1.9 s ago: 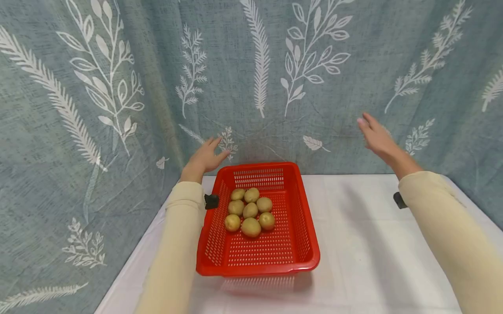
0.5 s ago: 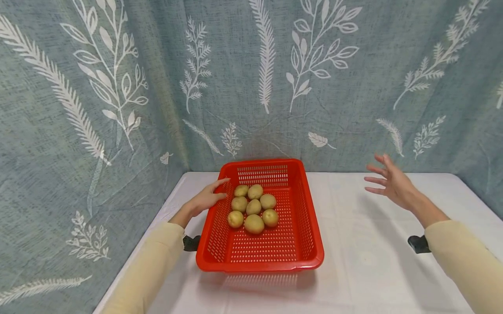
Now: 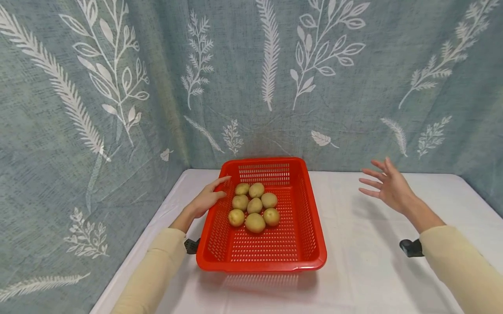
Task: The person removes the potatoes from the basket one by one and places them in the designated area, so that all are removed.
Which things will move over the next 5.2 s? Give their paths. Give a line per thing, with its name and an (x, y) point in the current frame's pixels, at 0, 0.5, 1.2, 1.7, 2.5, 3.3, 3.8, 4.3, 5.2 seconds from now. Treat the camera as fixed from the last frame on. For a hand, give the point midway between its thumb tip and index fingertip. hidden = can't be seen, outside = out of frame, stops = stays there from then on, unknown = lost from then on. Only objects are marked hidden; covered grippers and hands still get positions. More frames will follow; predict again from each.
right hand: (364, 158) (349, 156) (315, 143) (285, 136) (265, 153) (261, 163) (264, 165) (263, 173) (256, 196)

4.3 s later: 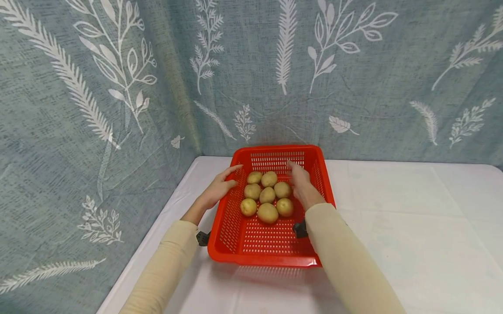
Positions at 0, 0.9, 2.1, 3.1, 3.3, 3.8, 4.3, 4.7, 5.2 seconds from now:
light brown potato: (283, 190) (282, 190) (285, 181) (289, 155) (296, 152) (319, 147) (340, 155) (346, 170) (347, 189)
right hand: (276, 163) (268, 186) (273, 176) (277, 150) (284, 146) (307, 141) (327, 149) (334, 165) (333, 182)

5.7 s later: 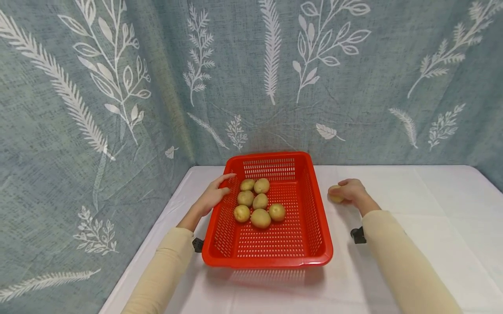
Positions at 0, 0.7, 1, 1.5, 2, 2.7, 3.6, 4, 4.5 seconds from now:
right hand: (322, 188) (335, 183) (343, 178) (348, 166) (337, 147) (309, 141) (267, 155) (257, 162) (257, 168)

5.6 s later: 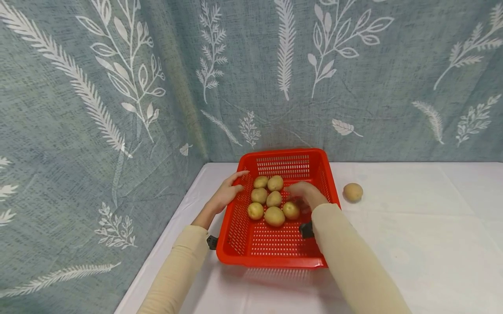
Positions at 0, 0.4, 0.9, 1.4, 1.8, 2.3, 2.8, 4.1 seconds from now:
round yellow potato: (291, 210) (291, 210) (292, 211) (289, 204) (287, 191) (295, 171) (317, 155) (374, 184)
right hand: (274, 193) (274, 200) (275, 204) (272, 196) (271, 183) (281, 161) (303, 146) (358, 173)

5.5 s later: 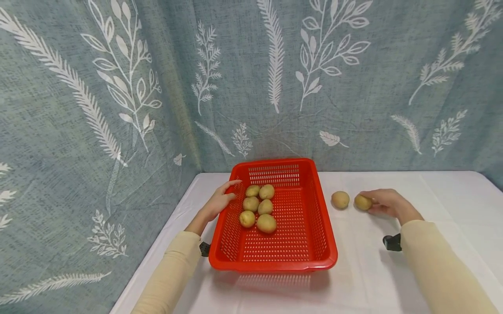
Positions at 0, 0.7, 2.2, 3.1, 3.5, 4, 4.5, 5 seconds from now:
right hand: (351, 195) (345, 192) (347, 191) (363, 161) (359, 151) (339, 143) (316, 140) (287, 148)

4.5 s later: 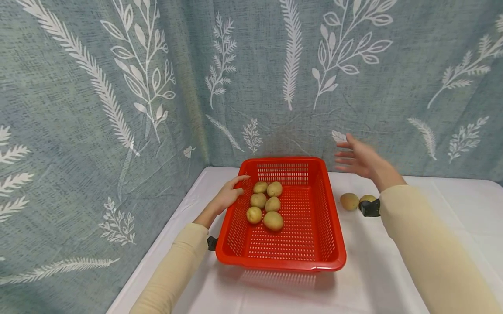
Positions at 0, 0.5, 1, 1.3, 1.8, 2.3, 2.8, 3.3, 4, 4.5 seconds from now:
right hand: (328, 140) (299, 147) (278, 164) (273, 177) (267, 188) (263, 197) (258, 207) (255, 214) stops

